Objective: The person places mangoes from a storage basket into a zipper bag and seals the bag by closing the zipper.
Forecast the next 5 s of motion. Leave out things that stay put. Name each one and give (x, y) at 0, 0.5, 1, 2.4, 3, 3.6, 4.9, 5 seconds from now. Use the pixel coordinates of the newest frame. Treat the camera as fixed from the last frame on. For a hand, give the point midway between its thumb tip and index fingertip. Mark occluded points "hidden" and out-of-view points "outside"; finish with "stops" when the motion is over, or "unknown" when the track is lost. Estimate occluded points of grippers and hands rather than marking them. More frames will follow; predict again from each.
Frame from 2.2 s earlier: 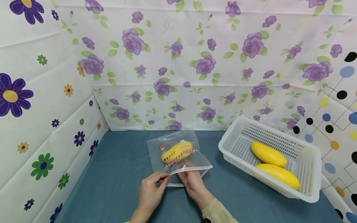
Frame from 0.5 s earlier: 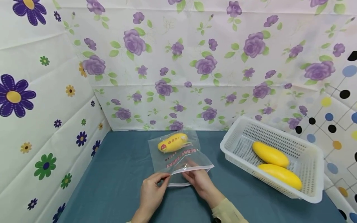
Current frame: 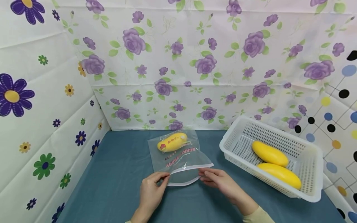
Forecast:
yellow mango: (280, 175) (280, 175) (280, 175) (278, 173) (276, 172) (276, 172) (283, 163) (284, 161)
right hand: (199, 169) (221, 162) (255, 154) (275, 172) (272, 172) (273, 172) (282, 162) (283, 161)

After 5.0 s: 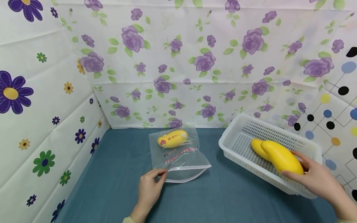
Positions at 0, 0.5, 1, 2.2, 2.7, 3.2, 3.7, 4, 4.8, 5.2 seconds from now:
yellow mango: (282, 158) (270, 157) (239, 164) (203, 182) (195, 182) (192, 180) (189, 179) (187, 180) (182, 173) (181, 171)
right hand: (282, 159) (268, 157) (239, 163) (203, 181) (196, 180) (193, 179) (191, 178) (189, 179) (183, 172) (181, 173)

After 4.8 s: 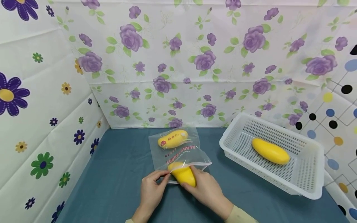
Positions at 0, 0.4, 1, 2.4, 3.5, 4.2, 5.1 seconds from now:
yellow mango: (182, 174) (182, 171) (174, 167) (166, 159) stops
right hand: (183, 173) (182, 174) (177, 173) (170, 169) (181, 175) (190, 172) (233, 157)

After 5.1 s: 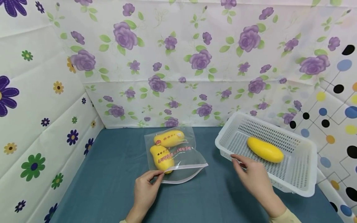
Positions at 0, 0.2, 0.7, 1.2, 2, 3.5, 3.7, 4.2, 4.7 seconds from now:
right hand: (228, 156) (237, 154) (252, 151) (263, 152) (272, 152) (263, 150) stops

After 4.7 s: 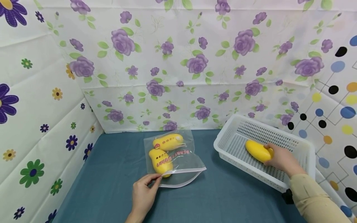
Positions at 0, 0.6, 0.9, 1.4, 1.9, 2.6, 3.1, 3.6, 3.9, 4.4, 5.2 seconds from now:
yellow mango: (261, 152) (261, 152) (261, 152) (261, 152) (262, 152) (266, 153) (267, 149) (261, 146) (256, 147) (252, 151) (232, 169)
right hand: (260, 154) (260, 154) (261, 154) (260, 154) (260, 153) (264, 150) (265, 147) (259, 146) (254, 148) (250, 152) (231, 169)

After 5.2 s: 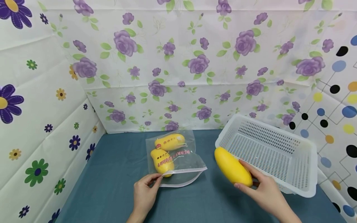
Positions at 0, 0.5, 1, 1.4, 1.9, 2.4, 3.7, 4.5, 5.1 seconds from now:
yellow mango: (233, 168) (220, 182) (212, 190) (208, 189) (206, 189) (199, 187) (186, 174) (184, 160) (184, 159)
right hand: (233, 168) (219, 182) (211, 189) (207, 188) (205, 188) (198, 186) (188, 185) (181, 181) (181, 183)

